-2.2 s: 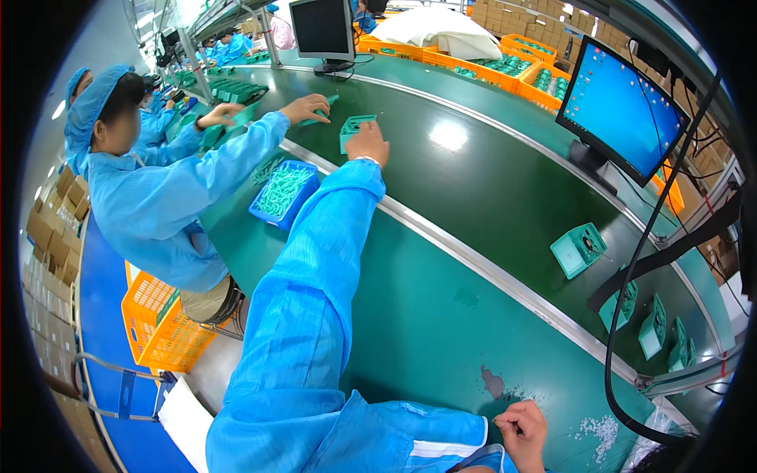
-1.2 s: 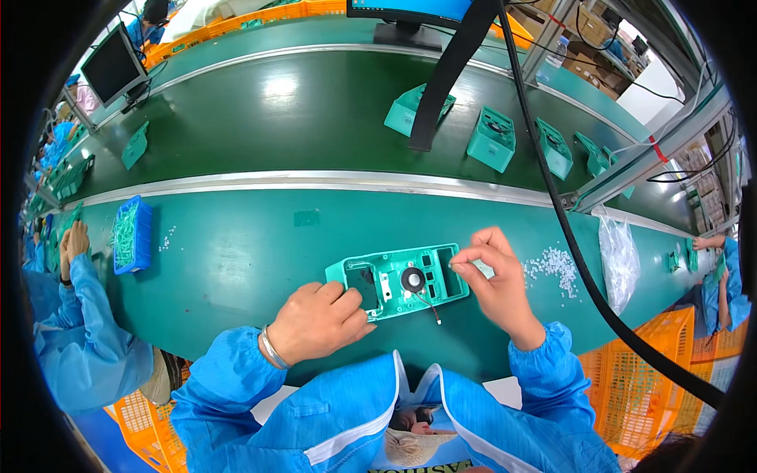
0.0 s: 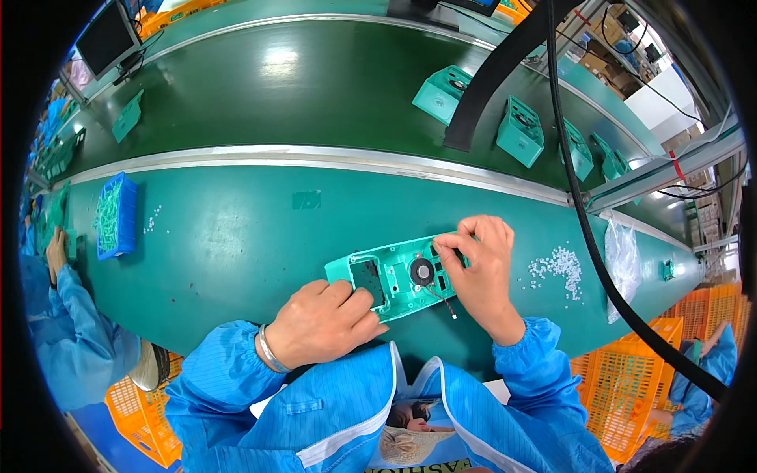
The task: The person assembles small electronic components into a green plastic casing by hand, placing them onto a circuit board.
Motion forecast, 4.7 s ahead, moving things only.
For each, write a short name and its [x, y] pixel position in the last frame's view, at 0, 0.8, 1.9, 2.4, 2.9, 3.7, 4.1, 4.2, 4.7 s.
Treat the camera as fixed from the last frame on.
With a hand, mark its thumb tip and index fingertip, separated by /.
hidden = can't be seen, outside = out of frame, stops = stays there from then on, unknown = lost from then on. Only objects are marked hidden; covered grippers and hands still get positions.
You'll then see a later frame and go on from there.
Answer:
green plastic casing with fan: [393, 279] [400, 269] [398, 268] [398, 270] [392, 270] [391, 273] [392, 269] [397, 265] [376, 84]
left hand: [371, 329]/[355, 323] [359, 324]/[343, 322] [355, 321]/[338, 321] [362, 322]/[346, 320] [367, 325]/[349, 321] [369, 323]/[350, 320] [369, 318]/[351, 316] [367, 315]/[348, 315] [379, 119]/[358, 122]
right hand: [439, 249]/[443, 245] [494, 257]/[495, 235] [536, 262]/[538, 259] [485, 278]/[490, 273] [425, 297]/[427, 290] [422, 297]/[425, 291] [425, 289]/[424, 285] [439, 272]/[438, 268] [394, 309]/[395, 305]

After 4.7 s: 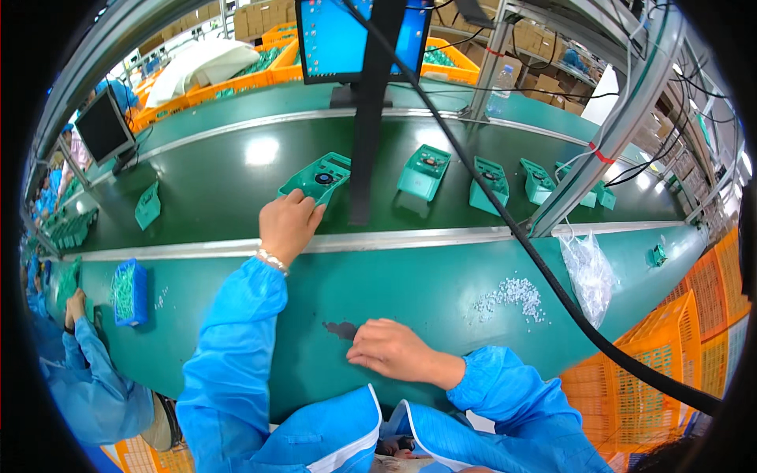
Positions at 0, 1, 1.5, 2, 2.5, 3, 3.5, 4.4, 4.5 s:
green plastic casing with fan: [316, 180] [352, 180] stops
green plastic casing with fan: [148, 205] [145, 207] [160, 198] [314, 282] [358, 304] [356, 304] [352, 306] [340, 320] [339, 321]
left hand: [323, 209]/[307, 214] [176, 207]/[158, 195] [181, 206]/[174, 205] [313, 314]/[297, 315] [336, 351]/[319, 353] [337, 351]/[318, 355] [341, 353]/[320, 357] [349, 363]/[323, 365] [349, 362]/[322, 366]
right hand: [354, 358]/[355, 355] [366, 366]/[364, 362] [370, 358]/[361, 355] [370, 372]/[365, 365] [510, 294]/[512, 290] [490, 295]/[490, 293] [481, 297]/[481, 292] [387, 340]/[384, 336] [386, 340]/[383, 335]

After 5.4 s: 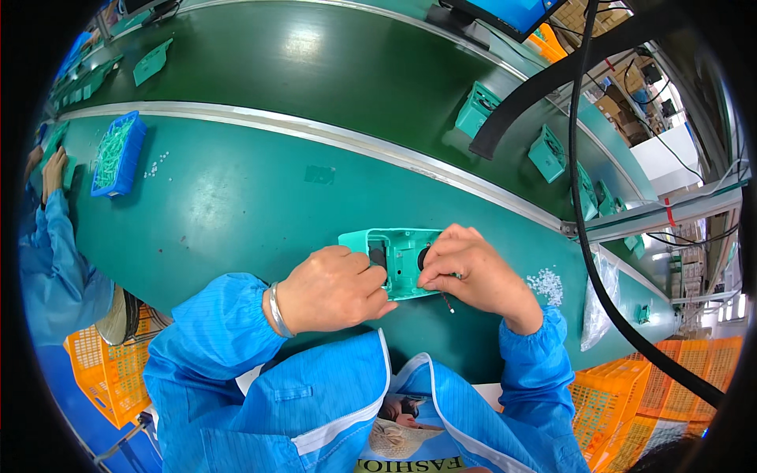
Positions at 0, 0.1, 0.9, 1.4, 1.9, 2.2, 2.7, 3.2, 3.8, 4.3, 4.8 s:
green plastic casing with fan: [402, 261] [399, 258] [397, 72] [434, 95] stops
green plastic casing with fan: [151, 61] [151, 61] [151, 61] [151, 61] [156, 54] [151, 62] [263, 57] [427, 247] stops
left hand: [381, 304]/[357, 300] [381, 301]/[353, 299] [396, 94]/[372, 100] [339, 67]/[335, 48] [175, 69]/[157, 56] [177, 71]/[160, 73] [265, 88]/[241, 82] [356, 279]/[344, 266] [360, 282]/[357, 264] stops
right hand: [425, 289]/[424, 285] [429, 283]/[426, 277] [367, 316]/[365, 309] [378, 317]/[375, 312] [384, 328]/[385, 320] [384, 318]/[383, 312] [390, 311]/[385, 305] [443, 336]/[445, 331] [525, 277]/[526, 275] [523, 272]/[526, 272] [521, 272]/[522, 272]

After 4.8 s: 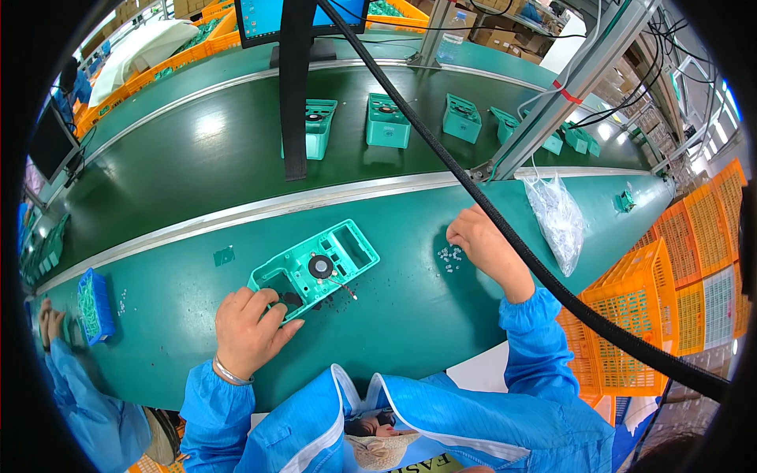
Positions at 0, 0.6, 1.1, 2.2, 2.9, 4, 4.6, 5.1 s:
green plastic casing with fan: [313, 270] [311, 271] [303, 274] [289, 285] [306, 280] [304, 280] stops
left hand: [294, 325]/[280, 314] [294, 328]/[280, 316] [299, 327]/[283, 317] [307, 333]/[286, 324] [296, 332]/[282, 323] [296, 334]/[280, 324] unknown
right hand: [453, 239]/[454, 239] [436, 234]/[437, 232] [427, 238]/[427, 234] [337, 251]/[333, 245] [468, 224]/[466, 216] [472, 224]/[472, 222] [475, 220]/[476, 218] [398, 262]/[396, 256]

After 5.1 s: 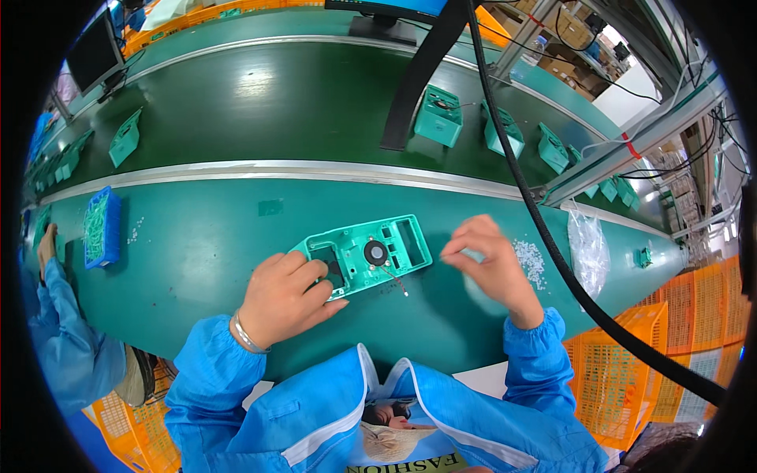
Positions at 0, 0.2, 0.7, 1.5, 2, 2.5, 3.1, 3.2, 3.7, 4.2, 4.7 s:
green plastic casing with fan: [361, 255] [357, 258] [344, 256] [346, 261] [351, 262] [308, 103] [315, 100] stops
green plastic casing with fan: [125, 137] [125, 137] [125, 137] [125, 137] [125, 137] [125, 137] [125, 137] [84, 137] [170, 82] [367, 247] [360, 243]
left hand: [330, 306]/[319, 293] [333, 307]/[320, 294] [334, 306]/[318, 295] [353, 296]/[330, 293] [351, 293]/[327, 290] [307, 132]/[290, 138] [179, 112]/[157, 105] [167, 126]/[146, 126] [155, 136]/[147, 130] [298, 286]/[288, 283] [304, 293]/[297, 289]
right hand: [448, 260]/[449, 254] [394, 278]/[394, 274] [385, 279]/[385, 275] [394, 277]/[392, 271] [397, 266]/[392, 257] [369, 317]/[367, 311] [374, 319]/[364, 315] [375, 318]/[365, 314] [354, 326]/[349, 319] [499, 256]/[501, 252] [514, 241]/[515, 240]

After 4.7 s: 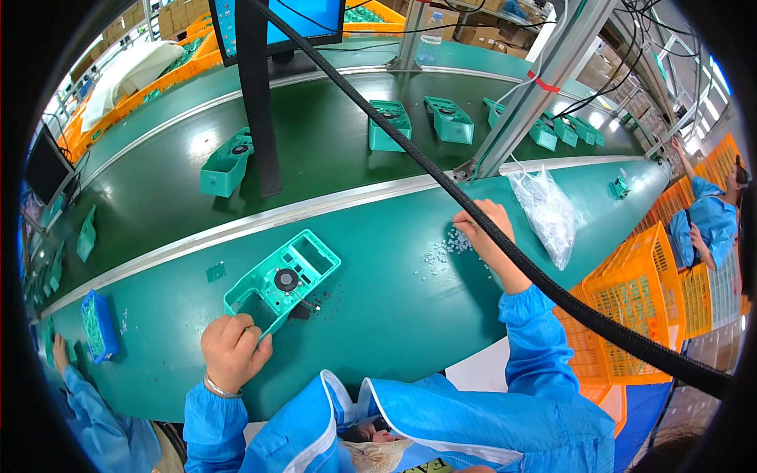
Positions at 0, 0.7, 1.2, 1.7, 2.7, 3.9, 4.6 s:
green plastic casing with fan: [282, 284] [290, 305] [285, 315] [285, 316] [282, 312] [286, 314] [288, 305]
left hand: [264, 338]/[254, 336] [285, 352]/[274, 353] [291, 355]/[280, 359] [295, 360]/[286, 363] [291, 362]/[284, 364] [289, 356]/[280, 362] [278, 358]/[270, 357]
right hand: [457, 225]/[457, 223] [356, 263]/[355, 256] [315, 270]/[317, 269] [314, 272]/[314, 270] [318, 288]/[300, 279] [335, 289]/[310, 277] [429, 253]/[428, 248]

